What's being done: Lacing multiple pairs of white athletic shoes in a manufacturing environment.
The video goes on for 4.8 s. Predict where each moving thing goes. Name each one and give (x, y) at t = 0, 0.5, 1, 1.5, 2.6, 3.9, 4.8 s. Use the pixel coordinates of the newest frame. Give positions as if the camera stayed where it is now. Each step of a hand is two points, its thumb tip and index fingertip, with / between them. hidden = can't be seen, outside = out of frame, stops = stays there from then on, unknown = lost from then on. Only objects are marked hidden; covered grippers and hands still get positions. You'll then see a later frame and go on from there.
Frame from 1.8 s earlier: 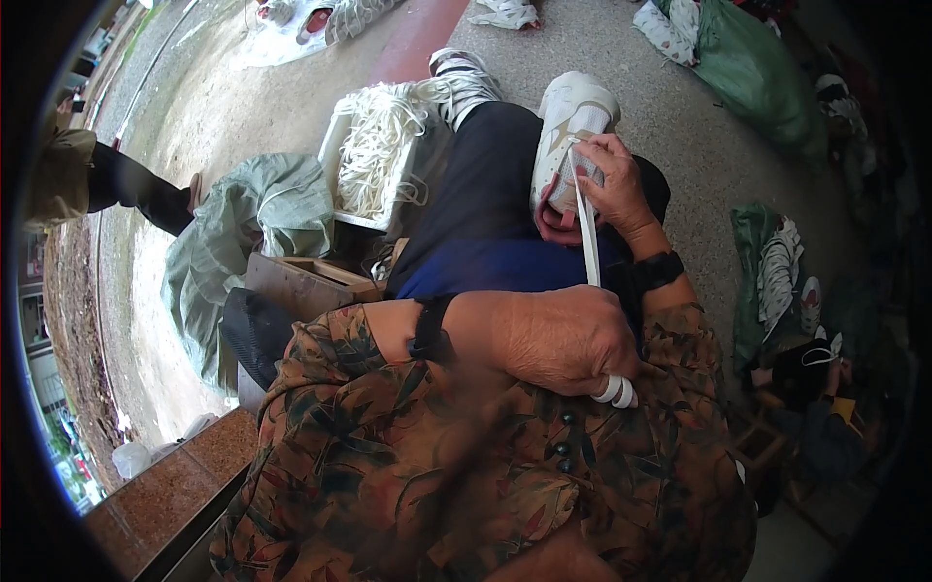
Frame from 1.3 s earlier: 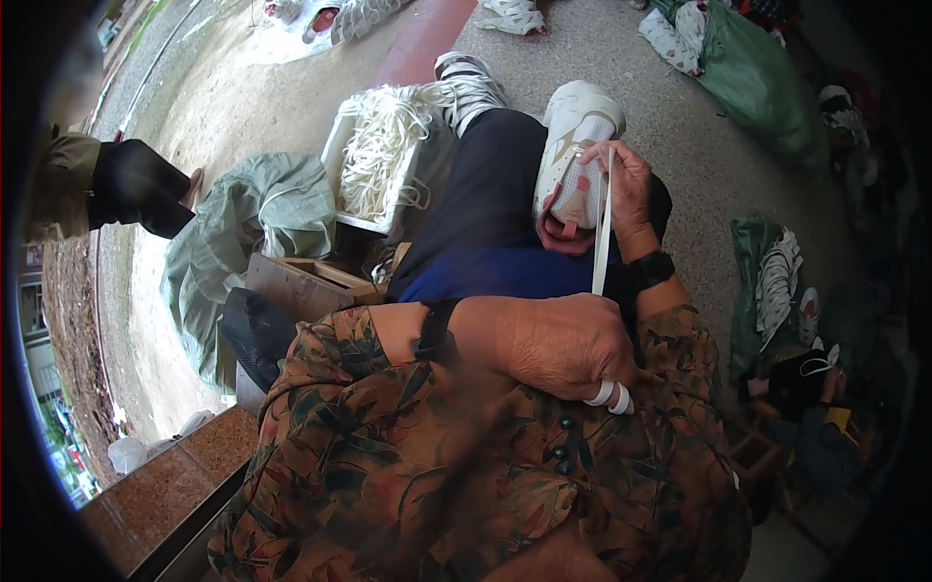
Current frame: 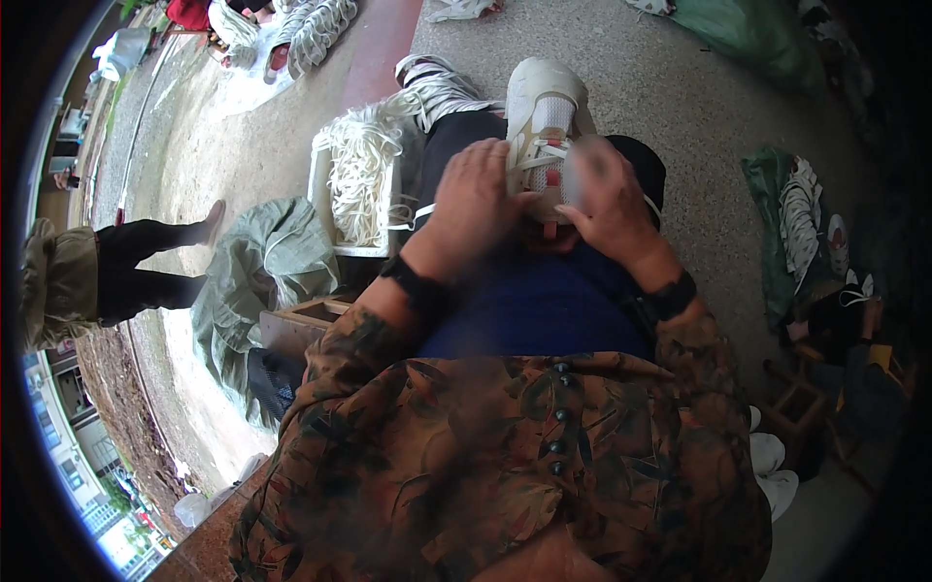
flat white shoelace: (545, 154) (552, 132) (551, 122) (563, 121) (551, 127) stops
left hand: (523, 194)/(505, 145) (545, 153)/(522, 137) (514, 124)/(524, 112) (548, 139)/(539, 126) (258, 236)/(259, 233) (511, 118)/(516, 121) (531, 126)/(521, 129)
right hand: (573, 200)/(588, 161) (573, 142)/(581, 129) (584, 119)/(591, 123) (578, 122)/(582, 124) (778, 276)/(778, 281) (584, 128)/(592, 134) (588, 144)/(590, 136)

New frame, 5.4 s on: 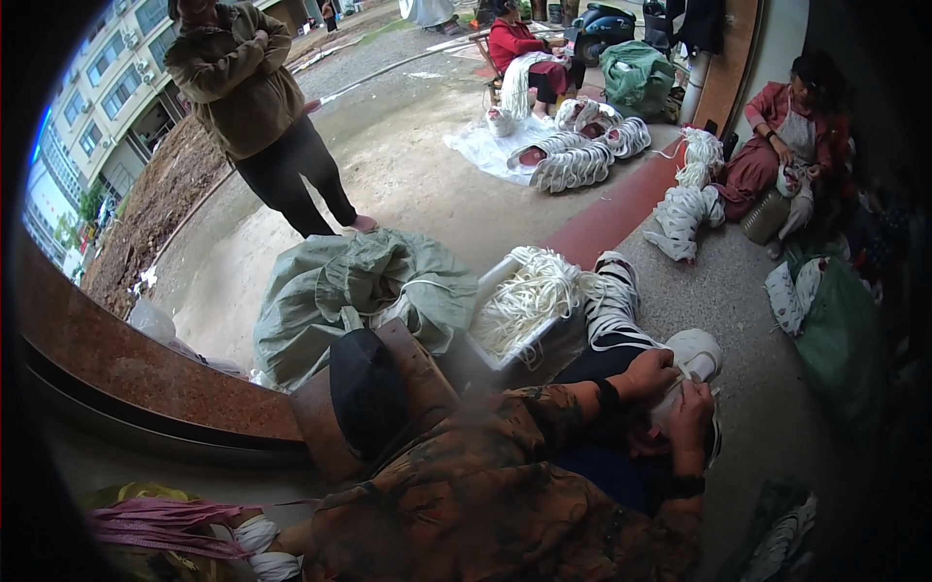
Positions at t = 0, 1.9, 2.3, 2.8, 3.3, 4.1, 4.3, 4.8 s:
white and pink sneaker: (681, 378) (681, 375) (673, 378) (678, 397) (680, 399) (674, 393) stops
flat white shoelace: (683, 374) (686, 373) (670, 372) (692, 397) (694, 396) (694, 387) (687, 390) (678, 388)
left hand: (674, 375)/(668, 373) (663, 389)/(661, 385) (658, 383)/(656, 378) (675, 383)/(672, 381) (679, 383)/(676, 381) (670, 405)/(670, 402) (675, 403)/(673, 399) (648, 390)/(645, 386)
right hand: (681, 401)/(685, 389) (674, 392)/(679, 389) (670, 390)/(670, 390) (747, 430)/(736, 438) (754, 424)/(738, 438) (742, 410)/(729, 423) (682, 418)/(689, 422) (673, 420)/(686, 422)

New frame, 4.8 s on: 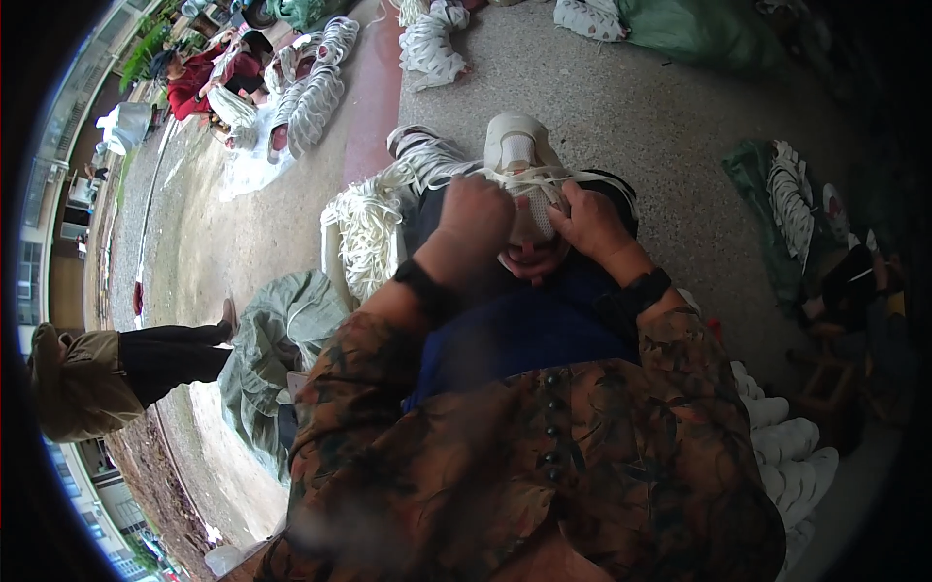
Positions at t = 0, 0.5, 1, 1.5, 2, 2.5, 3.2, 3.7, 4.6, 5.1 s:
left hand: (493, 215)/(488, 216) (438, 182)/(441, 194) (396, 237)/(384, 227) (498, 183)/(499, 182) (494, 184)/(494, 196) (420, 203)/(413, 200) (489, 213)/(488, 214) (307, 269)/(308, 267) (497, 214)/(496, 223) (492, 192)/(494, 200)
right hand: (550, 212)/(568, 201) (617, 203)/(620, 208) (644, 201)/(643, 189) (547, 164)/(550, 170) (560, 175)/(564, 180) (653, 177)/(656, 168) (575, 194)/(570, 193) (735, 214)/(735, 212) (566, 196)/(569, 199) (544, 188)/(548, 188)

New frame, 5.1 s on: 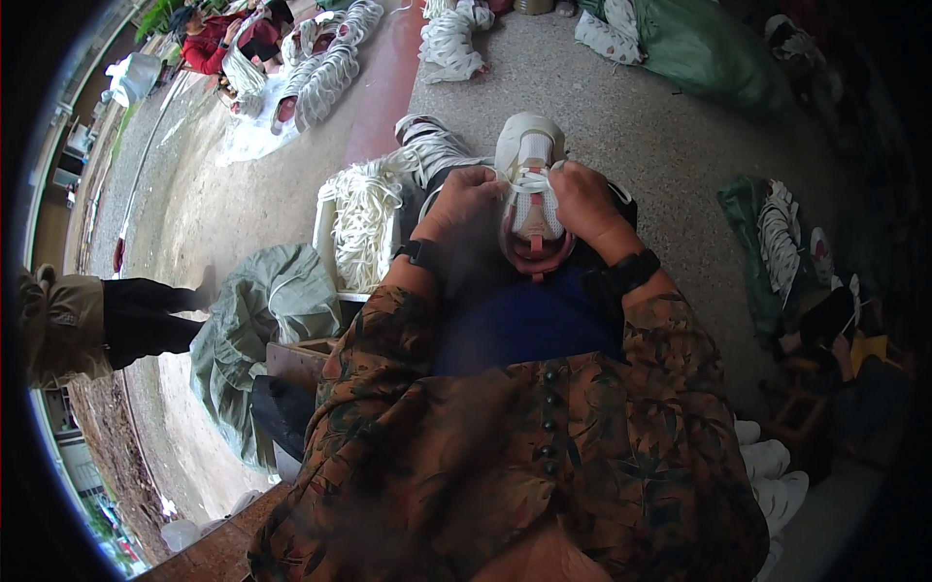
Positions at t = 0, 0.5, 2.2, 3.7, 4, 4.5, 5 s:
left hand: (504, 185)/(504, 193) (509, 189)/(507, 193) (503, 195)/(501, 194) (528, 226)/(528, 222) (510, 196)/(511, 184) (512, 205)/(505, 205) (522, 199)/(522, 200)
right hand: (554, 189)/(557, 189) (559, 199)/(568, 195) (587, 202)/(589, 205) (553, 208)/(548, 203) (555, 192)/(548, 197) (552, 184)/(548, 192) (550, 188)/(547, 199)

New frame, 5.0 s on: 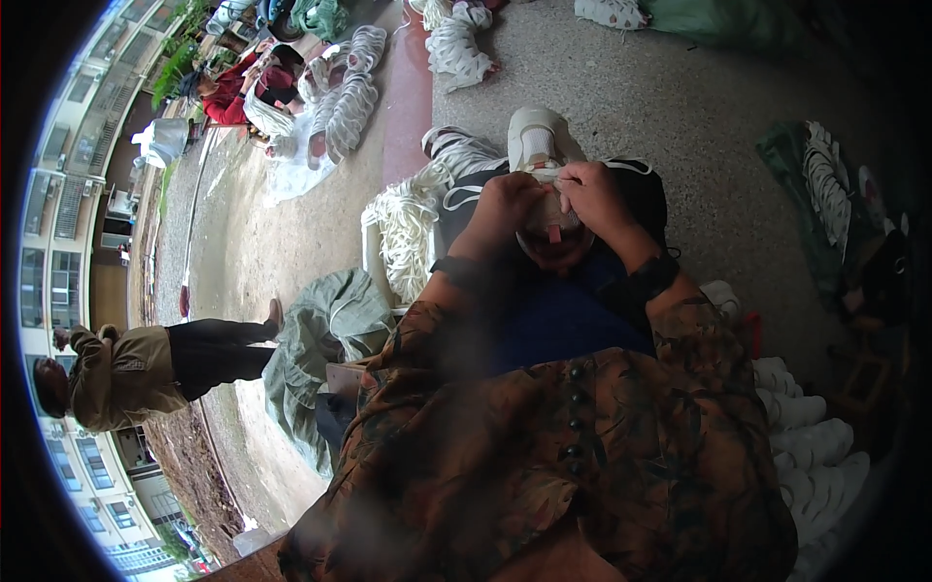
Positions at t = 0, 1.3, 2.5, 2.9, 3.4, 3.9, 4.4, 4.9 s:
left hand: (537, 195)/(539, 196) (545, 202)/(544, 178) (541, 211)/(541, 206) (539, 202)/(538, 199) (540, 179)/(540, 174) (524, 206)/(521, 203) (539, 204)/(538, 194) (513, 195)/(513, 194)
right hand: (560, 179)/(560, 191) (572, 177)/(568, 182) (568, 192)/(573, 195) (574, 195)/(577, 201) (562, 192)/(563, 193) (569, 195)/(571, 192) (565, 193)/(563, 181) (579, 172)/(582, 172)

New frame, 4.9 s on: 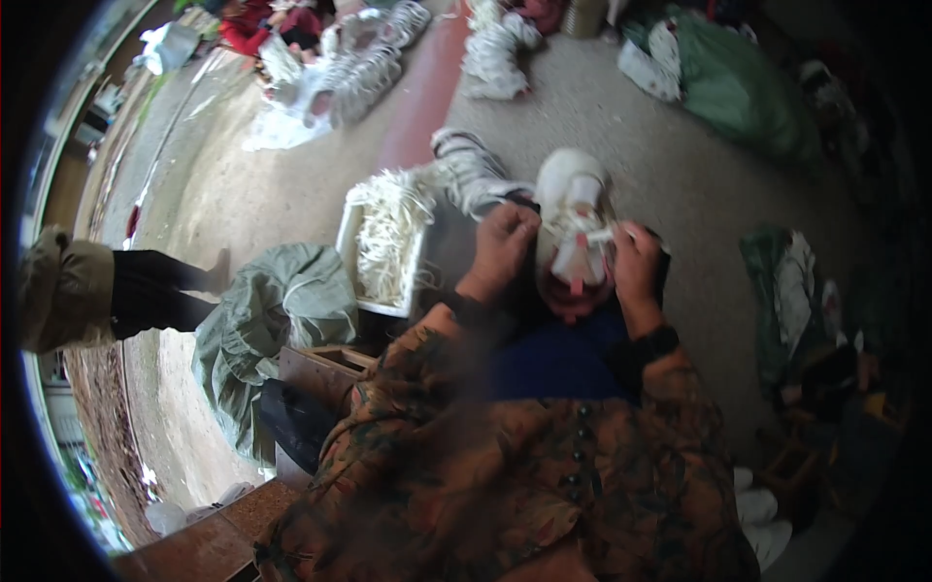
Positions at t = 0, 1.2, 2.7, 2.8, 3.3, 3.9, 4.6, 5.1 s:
left hand: (542, 230)/(541, 229) (557, 244)/(549, 234) (561, 220)/(559, 217) (563, 226)/(565, 227) (549, 224)/(538, 221) (488, 243)/(492, 235) (557, 257)/(548, 257) (571, 236)/(563, 237)
right hand: (609, 228)/(609, 229) (615, 226)/(611, 233) (608, 224)/(609, 223) (605, 228)/(605, 228) (614, 238)/(619, 247) (657, 276)/(662, 263) (609, 259)/(610, 254) (605, 243)/(613, 248)

